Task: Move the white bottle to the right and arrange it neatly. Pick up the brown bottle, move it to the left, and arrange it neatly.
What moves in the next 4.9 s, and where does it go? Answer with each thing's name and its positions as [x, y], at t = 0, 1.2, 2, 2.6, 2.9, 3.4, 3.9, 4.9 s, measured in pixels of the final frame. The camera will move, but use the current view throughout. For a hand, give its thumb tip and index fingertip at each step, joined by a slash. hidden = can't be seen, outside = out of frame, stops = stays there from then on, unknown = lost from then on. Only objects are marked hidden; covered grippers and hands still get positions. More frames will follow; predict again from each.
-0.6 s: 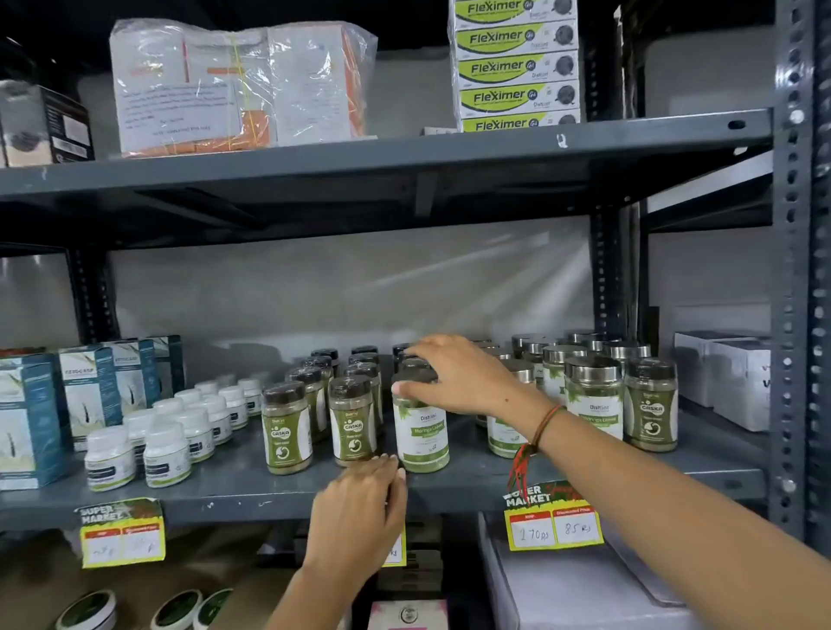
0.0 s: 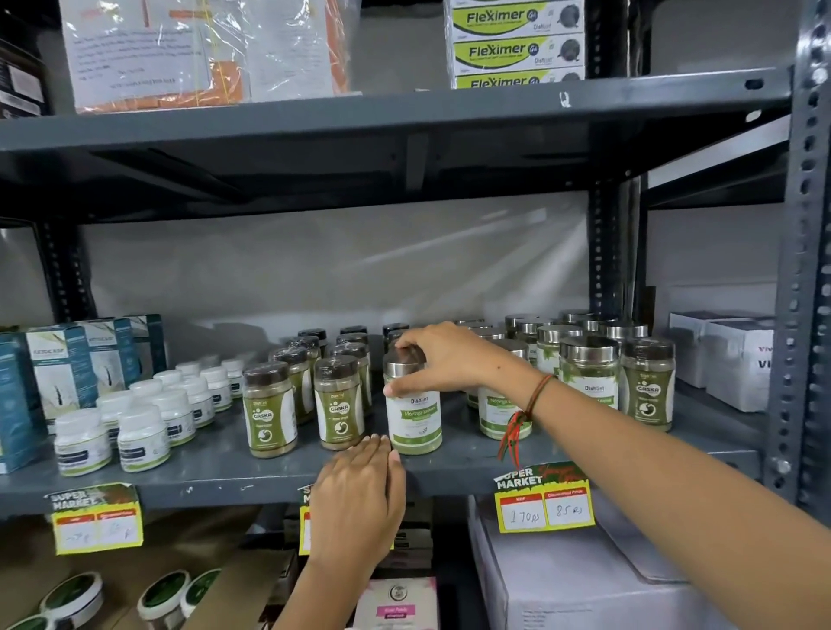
white-label jar with silver lid: [413, 405] [721, 397] stops
brown jar with olive label and dark lid: [648, 386] [648, 386] [648, 386] [645, 385] [643, 367] [567, 263] [426, 371] [415, 399]
right hand: [382, 389]/[401, 353] [665, 371]/[709, 343] [645, 339]/[701, 313] [629, 376]/[615, 337] [628, 367]/[617, 329] [553, 274]/[547, 222] [419, 369]/[408, 329] [401, 373]/[402, 326]

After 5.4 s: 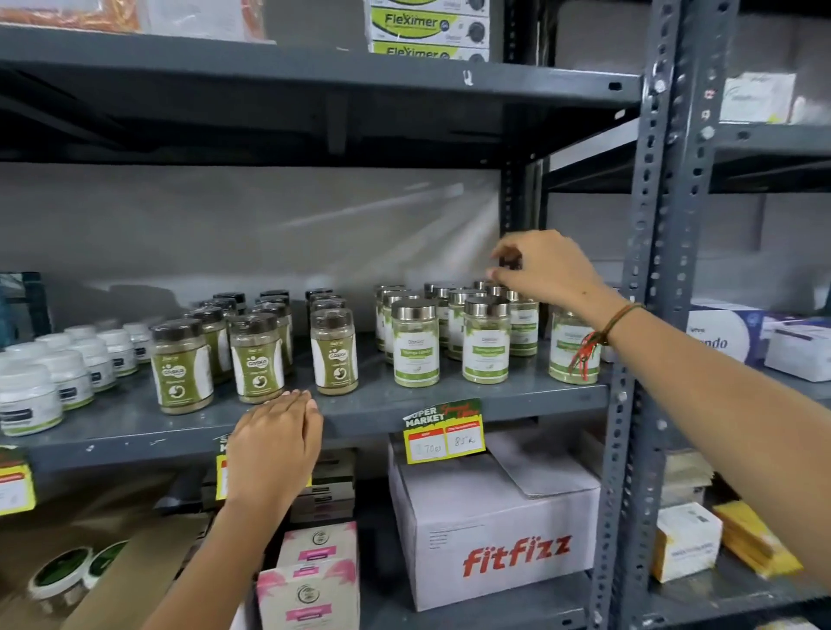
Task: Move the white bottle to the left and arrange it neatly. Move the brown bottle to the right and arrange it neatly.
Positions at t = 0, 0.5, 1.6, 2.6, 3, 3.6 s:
white-label jar with silver lid: [573, 346] [574, 343] [549, 336] stops
right hand: [488, 272]/[492, 259] [537, 303]/[573, 293] [521, 314]/[533, 297] [474, 323]/[476, 296] [468, 320]/[475, 290] [324, 334]/[324, 295]

